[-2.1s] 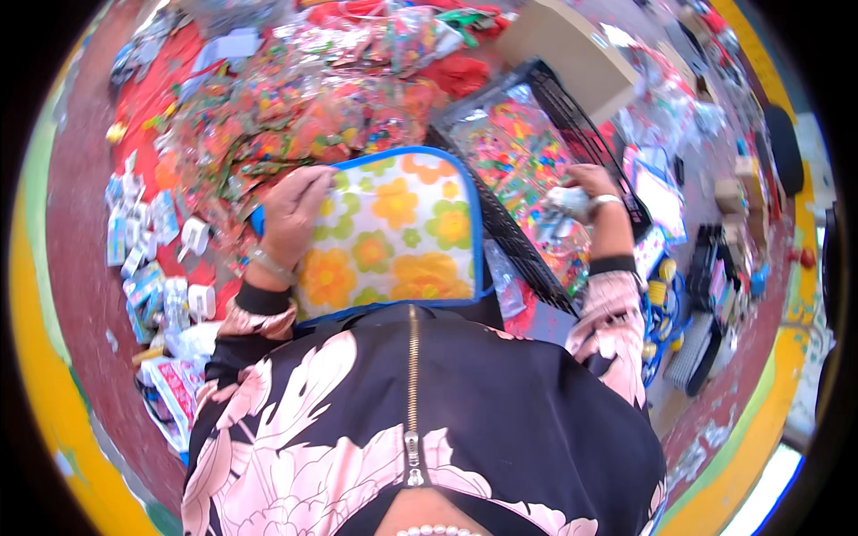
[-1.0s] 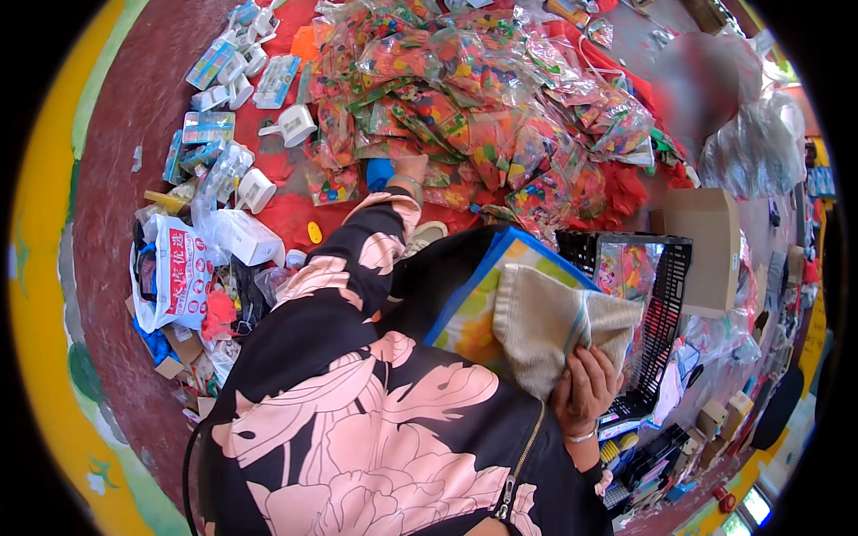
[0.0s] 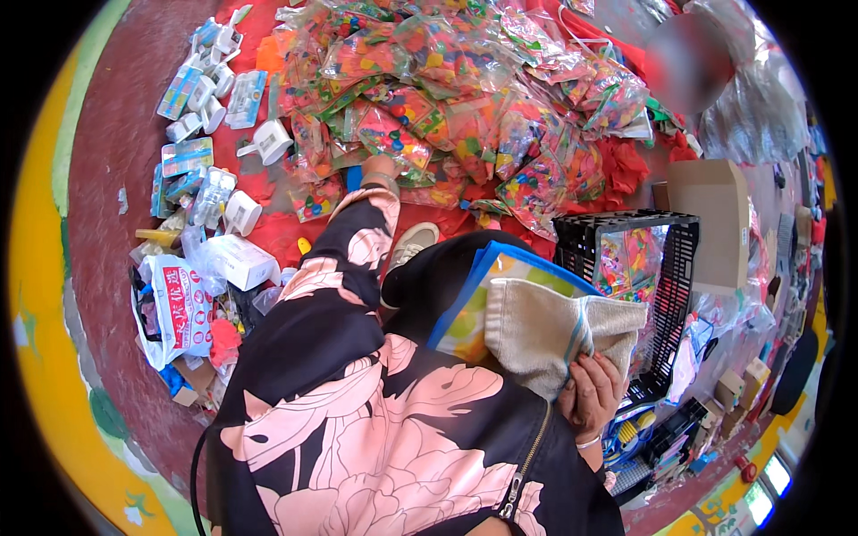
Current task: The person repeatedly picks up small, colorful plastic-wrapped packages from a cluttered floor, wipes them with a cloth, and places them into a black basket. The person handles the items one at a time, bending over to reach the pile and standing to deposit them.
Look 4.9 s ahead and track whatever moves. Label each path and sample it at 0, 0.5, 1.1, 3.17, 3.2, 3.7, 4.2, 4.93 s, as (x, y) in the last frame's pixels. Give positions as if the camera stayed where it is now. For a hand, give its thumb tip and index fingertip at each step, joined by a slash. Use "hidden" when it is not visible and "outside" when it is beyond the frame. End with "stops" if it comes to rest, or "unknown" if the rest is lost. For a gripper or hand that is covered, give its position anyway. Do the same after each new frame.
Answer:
white cloth with blue stripes: (556, 332) (547, 344) (555, 365) (628, 366) (629, 361) (682, 466) (629, 477) (543, 305)
floral mat with blue trim: (509, 311) (495, 329) (506, 337) stops
clear packet of colorful balloons: (391, 138) (335, 157) (407, 220) (519, 317) (519, 315) (624, 388) (527, 320) (519, 307)
left hand: (398, 165)/(387, 166) (311, 151)/(308, 155) (180, 415)/(268, 384) (481, 291)/(481, 287) (484, 290)/(484, 287) (483, 421)/(503, 432) (437, 340)/(441, 324) (453, 324)/(458, 317)
right hand: (574, 380)/(574, 366) (572, 380)/(573, 369) (579, 391)/(592, 380) (638, 331)/(643, 311) (631, 324)/(634, 305) (686, 478)/(693, 480) (669, 464)/(677, 460) (535, 350)/(555, 322)

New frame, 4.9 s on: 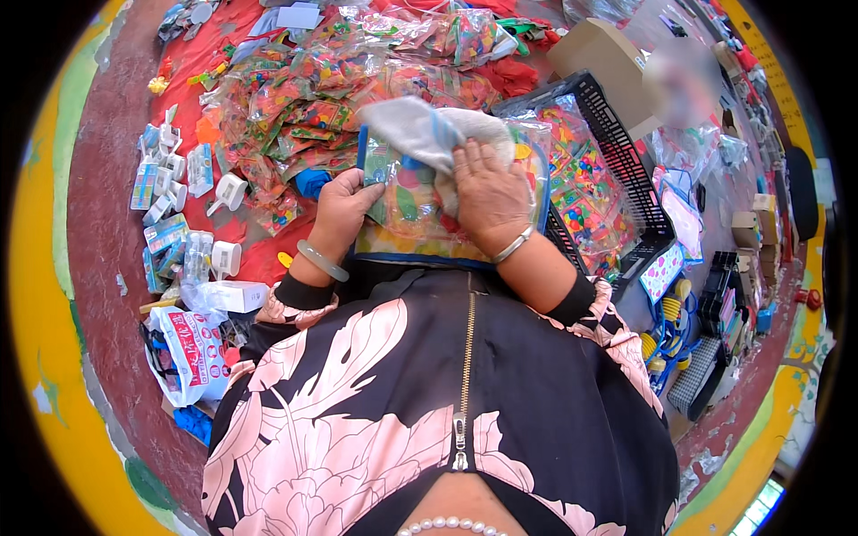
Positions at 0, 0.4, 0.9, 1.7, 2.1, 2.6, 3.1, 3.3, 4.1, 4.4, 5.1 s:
white cloth with blue stripes: (440, 138) (542, 135) (583, 218) (633, 212) (616, 235) (635, 220) (458, 151) (462, 143) (488, 153) (485, 152) (460, 140)
floral mat with blue trim: (449, 204) (449, 204) (449, 204) (449, 193) (445, 194) (458, 192) (433, 208) (426, 196) (440, 184) (434, 179) (406, 180)
clear packet of colorful balloons: (453, 185) (459, 182) (551, 141) (610, 212) (624, 199) (604, 202) hidden hidden hidden hidden hidden
clear packet of colorful balloons: hidden hidden hidden hidden hidden hidden hidden hidden (323, 122) (322, 123) (248, 162)
left hand: (382, 185)/(385, 182) (381, 181)/(385, 183) (590, 89)/(591, 87) (392, 168)/(403, 161) (386, 167)/(398, 162) (399, 163)/(407, 155) (363, 152)/(377, 156) (304, 141)/(310, 146) (339, 132)/(327, 126) (324, 134)/(320, 139) (229, 165)/(237, 165)
right hand: (461, 180)/(462, 149) (582, 166)/(579, 148) (594, 148)/(603, 141) (656, 194)/(652, 196) (644, 234)/(639, 236) (658, 201)/(651, 201) (497, 187)/(485, 170) (504, 185)/(491, 167) (518, 187)/(508, 171) (517, 183)/(507, 166) (500, 174)/(491, 160)

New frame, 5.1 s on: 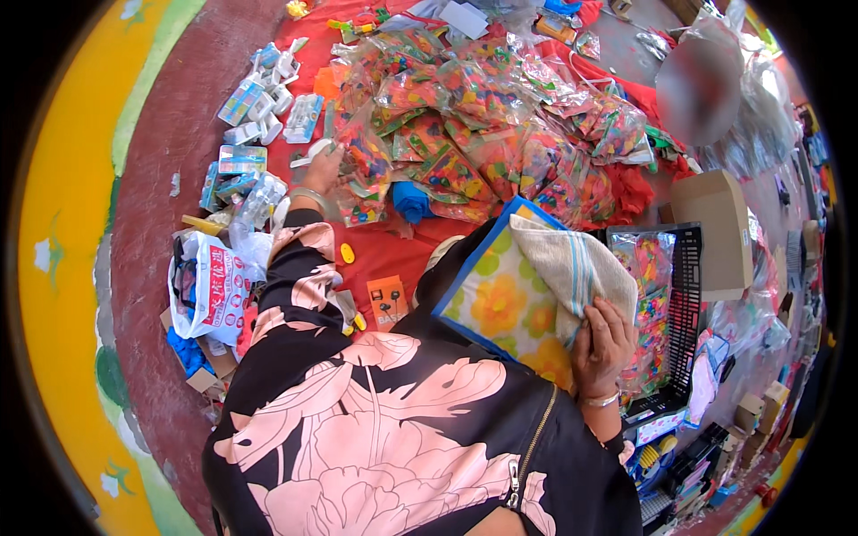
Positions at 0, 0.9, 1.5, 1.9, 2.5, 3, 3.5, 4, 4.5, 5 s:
white cloth with blue stripes: (576, 272) (621, 399) (603, 407) (600, 400) (583, 405) (572, 393) (594, 408) (515, 302) (591, 288) (611, 338)
floral mat with blue trim: (516, 295) (548, 377) stops
clear packet of colorful balloons: (359, 150) (595, 335) (567, 295) (563, 334) (578, 313) (554, 311) (559, 308) (565, 305) (548, 301) (546, 306)
left hand: (339, 144)/(346, 147) (549, 276)/(581, 263) (518, 200)/(539, 207) (507, 238)/(551, 226) (526, 203)/(523, 217) (498, 286)/(500, 263) (496, 288)/(520, 251) (484, 300)/(510, 272) (478, 295)/(508, 259) (476, 297)/(507, 261)
right hand: (591, 323)/(591, 308) (666, 356)/(670, 327) (648, 381)/(642, 356) (639, 350)/(638, 318) (625, 378)/(623, 370) (610, 363)/(608, 352) (652, 391)/(655, 377) (505, 332)/(520, 296) (565, 309)/(582, 281) (593, 365)/(615, 340)

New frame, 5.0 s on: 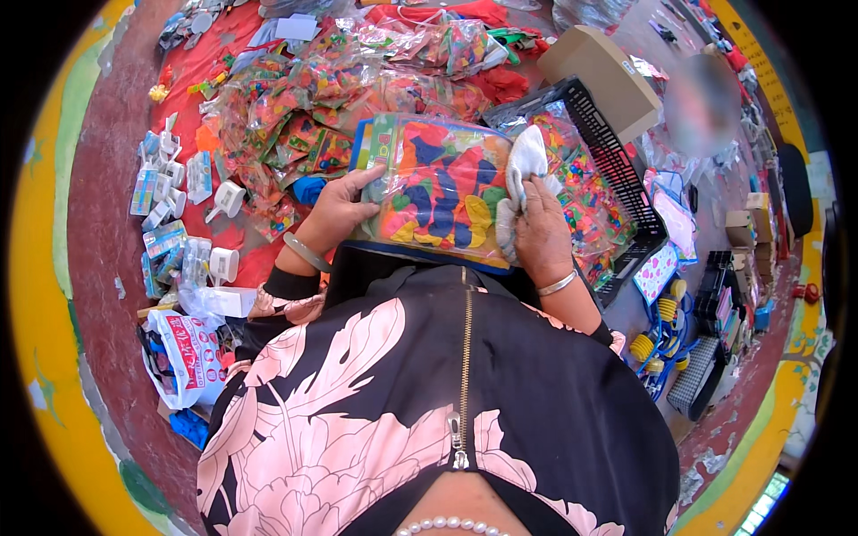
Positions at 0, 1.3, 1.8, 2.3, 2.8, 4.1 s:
white cloth with blue stripes: (523, 181) (608, 200) (536, 207) (371, 152) (450, 174) (674, 207)
clear packet of colorful balloons: (442, 185) (485, 155) (433, 189) (444, 185) (433, 193) (646, 137)
left hand: (375, 210)/(387, 168) (395, 118)/(404, 113) (346, 205)/(359, 197) (353, 215)/(366, 208) (360, 222)/(364, 216) (379, 131)/(396, 119)
right hand: (524, 215)/(527, 180) (610, 142)/(616, 152) (550, 247)/(548, 243) (388, 202)/(376, 172) (491, 221)/(479, 186) (688, 166)/(687, 164)

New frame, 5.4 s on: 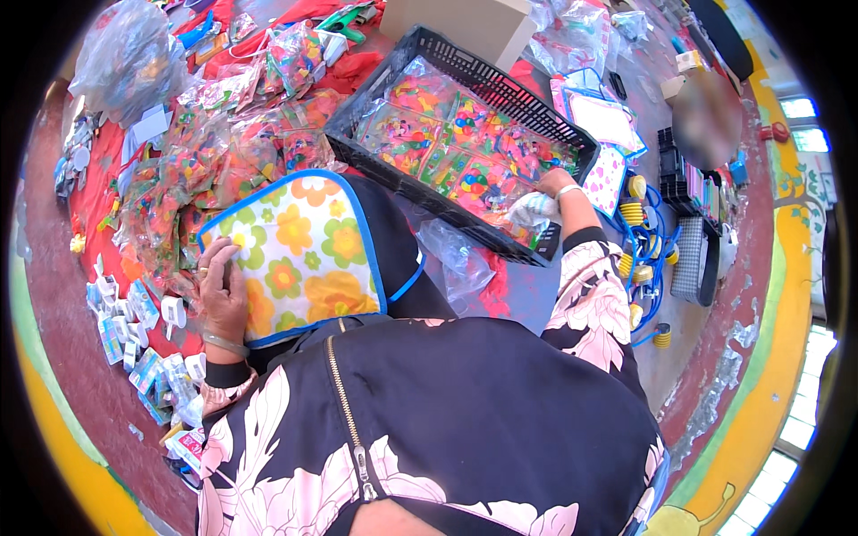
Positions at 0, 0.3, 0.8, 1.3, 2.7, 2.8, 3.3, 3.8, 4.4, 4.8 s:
white cloth with blue stripes: (534, 210) (499, 205) (497, 208) (488, 176) (298, 213) (300, 212) (299, 209) (283, 212) (278, 214) (295, 207)
floral mat with blue trim: (295, 257) (287, 265) (272, 267) (288, 259) (288, 254) (290, 253) (292, 250) (286, 257) (286, 256) (297, 248)
clear packet of colorful balloons: (534, 154) (532, 155) (532, 159) (505, 142) hidden hidden hidden hidden hidden hidden
rolled blue fabric: (227, 275) (227, 275) (227, 275) (227, 275) (227, 275) (227, 275) (242, 273) (219, 320) (271, 290) (274, 276)
left hand: (230, 265)/(234, 249) (224, 273)/(227, 257) (221, 269)/(226, 252) (230, 270)/(231, 252) (229, 245)/(223, 244) (229, 241)/(223, 239) (246, 270)/(253, 279) (224, 320)/(230, 316) (266, 298)/(264, 285) (261, 277)/(266, 267)
right hand: (537, 189)/(543, 187) (513, 180)/(521, 181) (510, 172)/(512, 175) (485, 146)/(488, 147) (328, 225)/(313, 216) (325, 216)/(312, 213) (325, 223)/(314, 211) (313, 217)/(294, 214) (304, 220)/(291, 216) (315, 216)/(302, 209)

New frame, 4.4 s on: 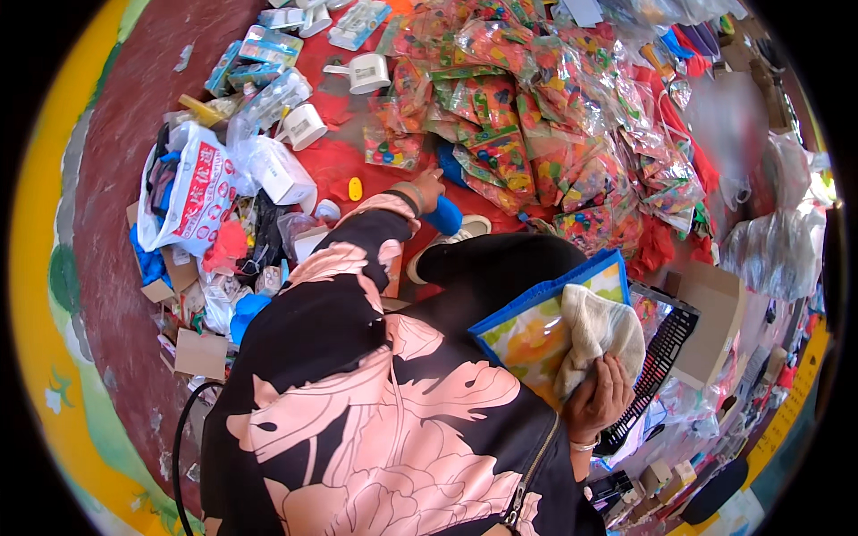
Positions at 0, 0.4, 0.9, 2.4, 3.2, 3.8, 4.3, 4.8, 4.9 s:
floral mat with blue trim: (550, 330) (558, 337) (554, 336) (570, 334) (556, 338) (551, 337) (554, 341) (545, 340) (544, 340)
clear packet of colorful balloons: (394, 147) (394, 147) (394, 147) (394, 147) (394, 147) (394, 147) (388, 135) (277, 140) (276, 140)
rolled blue fabric: (442, 214) (452, 207) (438, 208) (159, 187) stops
crumpled blue fabric: (450, 163) (443, 148) (427, 162) (155, 200) stops
left hand: (426, 203)/(439, 194) (444, 185)/(455, 186) (413, 203)/(424, 191) (146, 184)/(143, 188) (162, 153)/(155, 157) (389, 167)/(387, 172) (378, 144)/(363, 142) (265, 121)/(271, 123) (263, 112)/(267, 118)
right hand: (599, 377)/(601, 360) (601, 383)/(605, 367) (602, 380)/(605, 364) (602, 354)/(605, 339) (598, 368)/(600, 348) (600, 387)/(604, 368) (602, 393)/(606, 377) (597, 390)/(603, 372) (597, 388)/(602, 372)

